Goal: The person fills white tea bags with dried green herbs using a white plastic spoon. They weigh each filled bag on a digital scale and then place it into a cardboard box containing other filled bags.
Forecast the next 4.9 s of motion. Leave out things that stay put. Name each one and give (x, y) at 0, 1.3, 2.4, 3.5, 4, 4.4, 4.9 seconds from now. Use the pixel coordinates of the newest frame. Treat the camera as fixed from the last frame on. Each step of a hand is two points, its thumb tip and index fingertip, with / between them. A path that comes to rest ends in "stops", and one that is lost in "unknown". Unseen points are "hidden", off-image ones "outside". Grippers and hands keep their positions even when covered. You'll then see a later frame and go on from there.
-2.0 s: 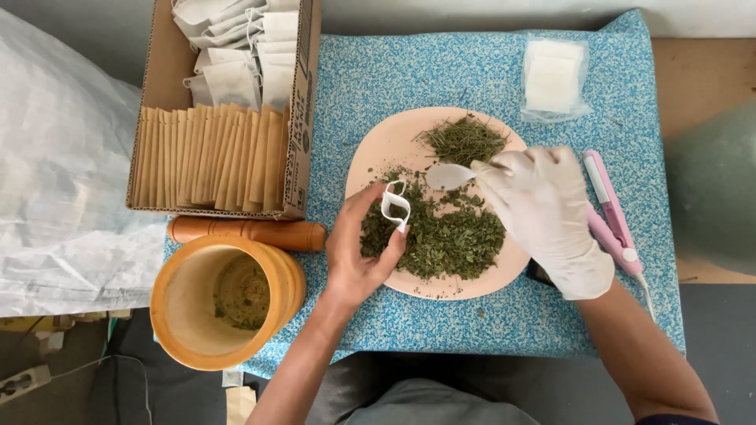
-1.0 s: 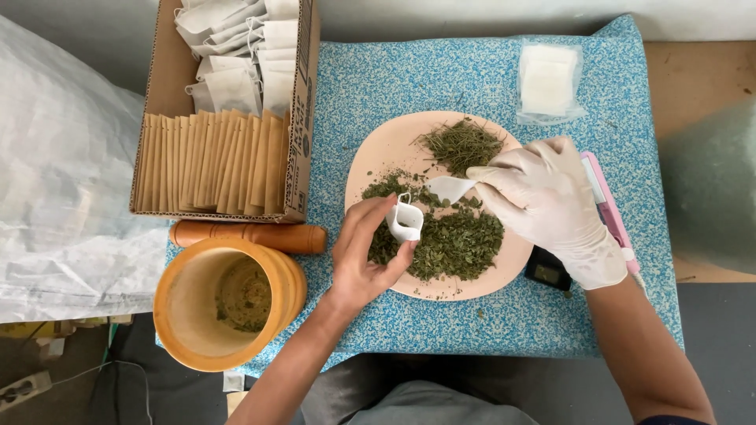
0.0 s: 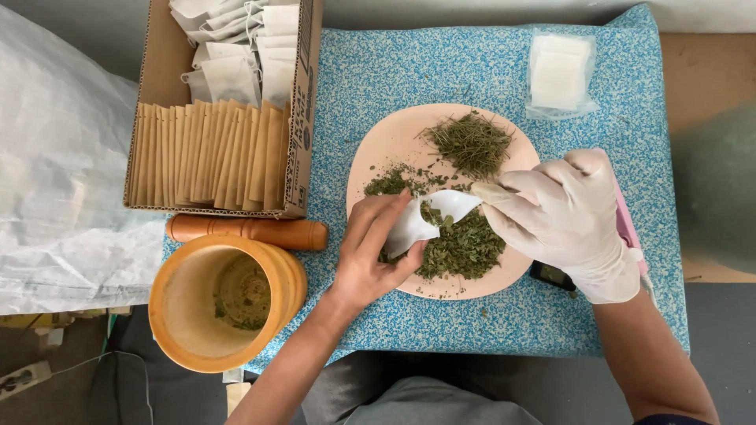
white plastic spoon: (465, 203) (444, 211) (481, 237) stops
white drawstring tea bag: (410, 229) (418, 234) (434, 236) (389, 252) (388, 259) (431, 283) (523, 311)
left hand: (423, 241)/(406, 197) (426, 253)/(408, 191) (442, 260)/(446, 223) (388, 264)/(395, 233) (387, 272)/(393, 240) (424, 288)/(447, 278) (520, 310)/(524, 306)
right hand: (486, 187)/(478, 186) (493, 171)/(521, 208) (592, 295)/(583, 275) (555, 282)/(557, 279) (564, 283)/(572, 276) (569, 304)/(599, 289) (550, 297)/(545, 287)

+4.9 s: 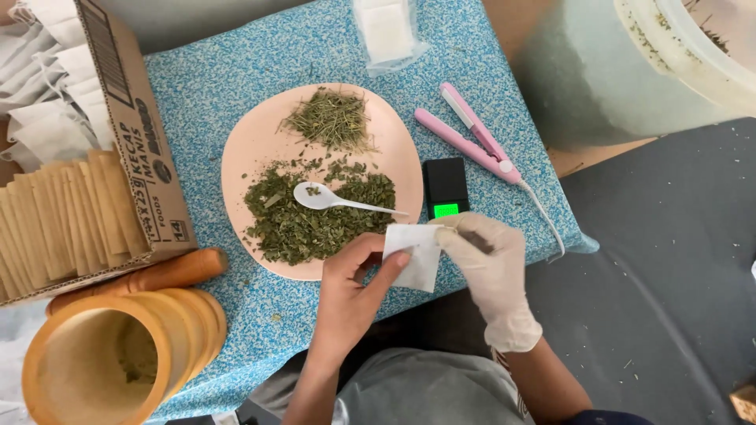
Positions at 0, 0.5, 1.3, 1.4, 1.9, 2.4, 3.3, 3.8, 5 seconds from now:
white drawstring tea bag: (412, 255) (409, 258) (413, 251) (416, 256) (456, 173) (448, 163) (445, 170) stops
pink heat sealer: (474, 137) (474, 137) (474, 137) (474, 137) (474, 137) (474, 137) (471, 136) (482, 112) (480, 109)
left hand: (404, 256)/(409, 250) (392, 254)/(392, 251) (392, 268)/(391, 249) (392, 260)/(398, 243) (440, 176)/(440, 171) (430, 167)/(425, 137) (429, 173)/(433, 155) (416, 180)/(421, 164) (428, 148)/(424, 146)
right hand: (438, 232)/(431, 226) (458, 244)/(447, 207) (427, 251)/(425, 233) (436, 246)/(431, 234) (462, 176)/(471, 145) (457, 171)/(481, 132) (488, 181)/(501, 142) (505, 156)/(514, 129) (479, 148)/(482, 127)

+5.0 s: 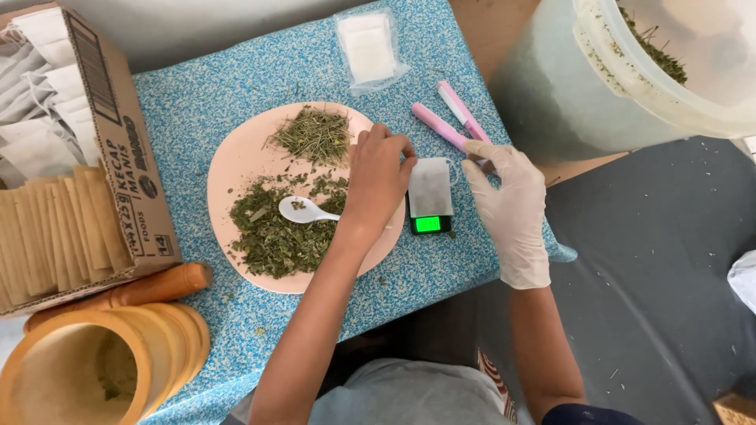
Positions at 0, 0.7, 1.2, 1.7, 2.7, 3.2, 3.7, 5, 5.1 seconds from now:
white drawstring tea bag: (429, 187) (210, 156) (4, 127) (43, 145) (57, 136) (45, 147) stops
clear plastic pack of empty tea bags: (371, 51) (371, 51) (371, 51) (371, 51) (371, 51) (371, 51) (371, 51) (383, 32) (381, 31)

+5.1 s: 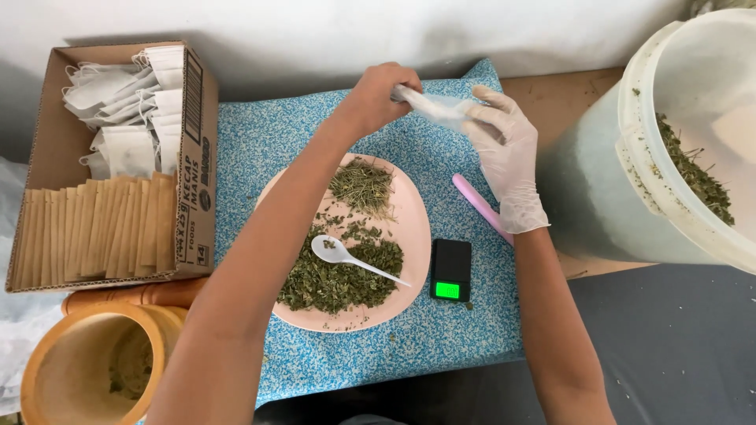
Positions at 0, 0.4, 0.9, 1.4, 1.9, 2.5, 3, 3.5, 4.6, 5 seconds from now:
white drawstring tea bag: hidden hidden hidden (466, 117) (325, 296) (294, 380) (320, 388) (320, 359) (333, 289) (321, 275)
clear plastic pack of empty tea bags: (435, 106) (438, 121) (439, 109) stops
left hand: (413, 106)/(420, 99) (419, 139)/(445, 101) (404, 138)/(444, 103) (453, 130)/(442, 115) (320, 335)/(320, 335) (311, 421)/(311, 424) (315, 418)/(317, 423) (311, 384)/(307, 381) (347, 317)/(346, 308) (333, 310)/(331, 302)
right hand: (461, 124)/(463, 111) (459, 127)/(460, 121) (471, 127)/(467, 126) (491, 117)/(494, 108) (348, 341)/(353, 340) (310, 404)/(314, 398) (322, 404)/(321, 404) (325, 384)/(311, 394) (339, 337)/(325, 294) (320, 321)/(310, 279)

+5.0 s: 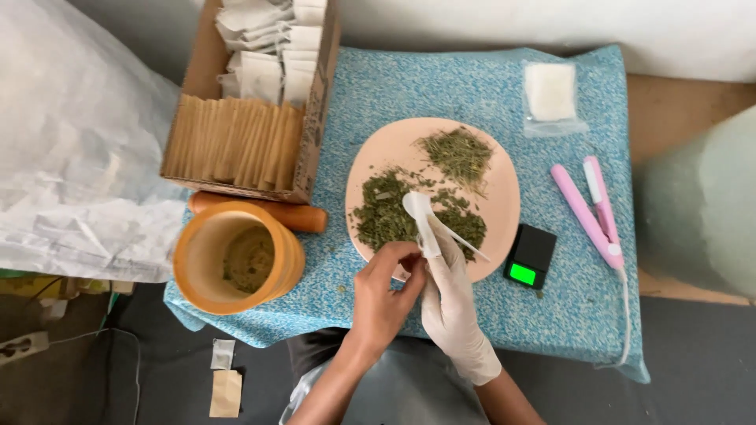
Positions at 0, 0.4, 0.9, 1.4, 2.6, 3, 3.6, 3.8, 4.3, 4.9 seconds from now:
white drawstring tea bag: (423, 227) (412, 240) (418, 266) (368, 276) (380, 268) (378, 268) (389, 274) (386, 274) (397, 270) (399, 285)
left hand: (422, 261)/(423, 253) (412, 277)/(416, 271) (382, 287)/(390, 253) (376, 256)/(383, 229) (369, 249)/(397, 232) (367, 252)/(399, 222) (368, 230)/(387, 224) (364, 224)/(381, 220) (370, 213)/(375, 214) (415, 332)/(414, 252)
right hand: (415, 266)/(421, 226) (401, 270)/(404, 229) (415, 294)/(422, 257) (376, 332)/(379, 267) (389, 277)/(438, 238) (391, 273)/(451, 232) (393, 283)/(394, 257) (389, 286)/(383, 262) (416, 281)/(411, 279) (423, 281)/(417, 284)

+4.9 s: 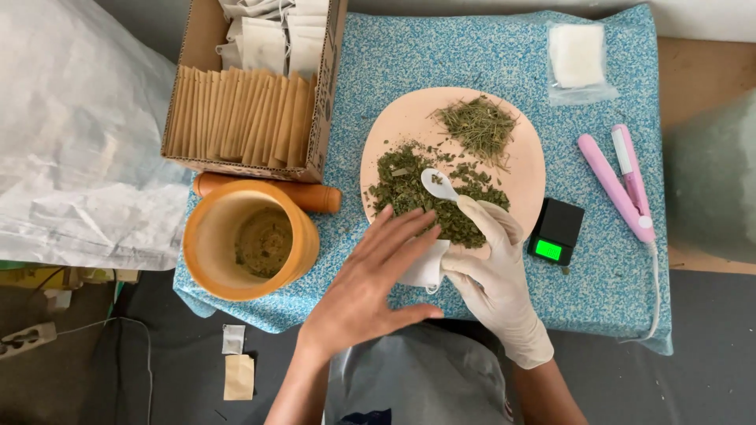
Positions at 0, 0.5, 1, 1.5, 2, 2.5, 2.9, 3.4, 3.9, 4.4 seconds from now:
white plastic spoon: (455, 197) (455, 197) (454, 197) (456, 194) (462, 187) (471, 165) (444, 175) (475, 176) (482, 192) (474, 197)
white drawstring tea bag: (424, 264) (417, 291) (413, 225) (413, 219) (416, 224) (410, 218) (409, 213) (411, 209) stops
left hand: (446, 313)/(443, 228) (434, 311)/(444, 266) (424, 238)/(424, 200) (420, 234)/(415, 195) (425, 238)/(420, 201) (418, 231)/(411, 193) (416, 227)/(408, 188) (427, 222)/(411, 178) (427, 220)/(421, 173) (429, 224)/(422, 171)
right hand: (450, 260)/(442, 262) (449, 279)/(439, 280) (488, 218)/(485, 205) (474, 207)/(485, 205) (483, 195)/(496, 197) (488, 178)/(492, 175) (464, 178)/(457, 177) (502, 180)/(496, 175) (513, 192)/(512, 194) (505, 194)/(505, 200)

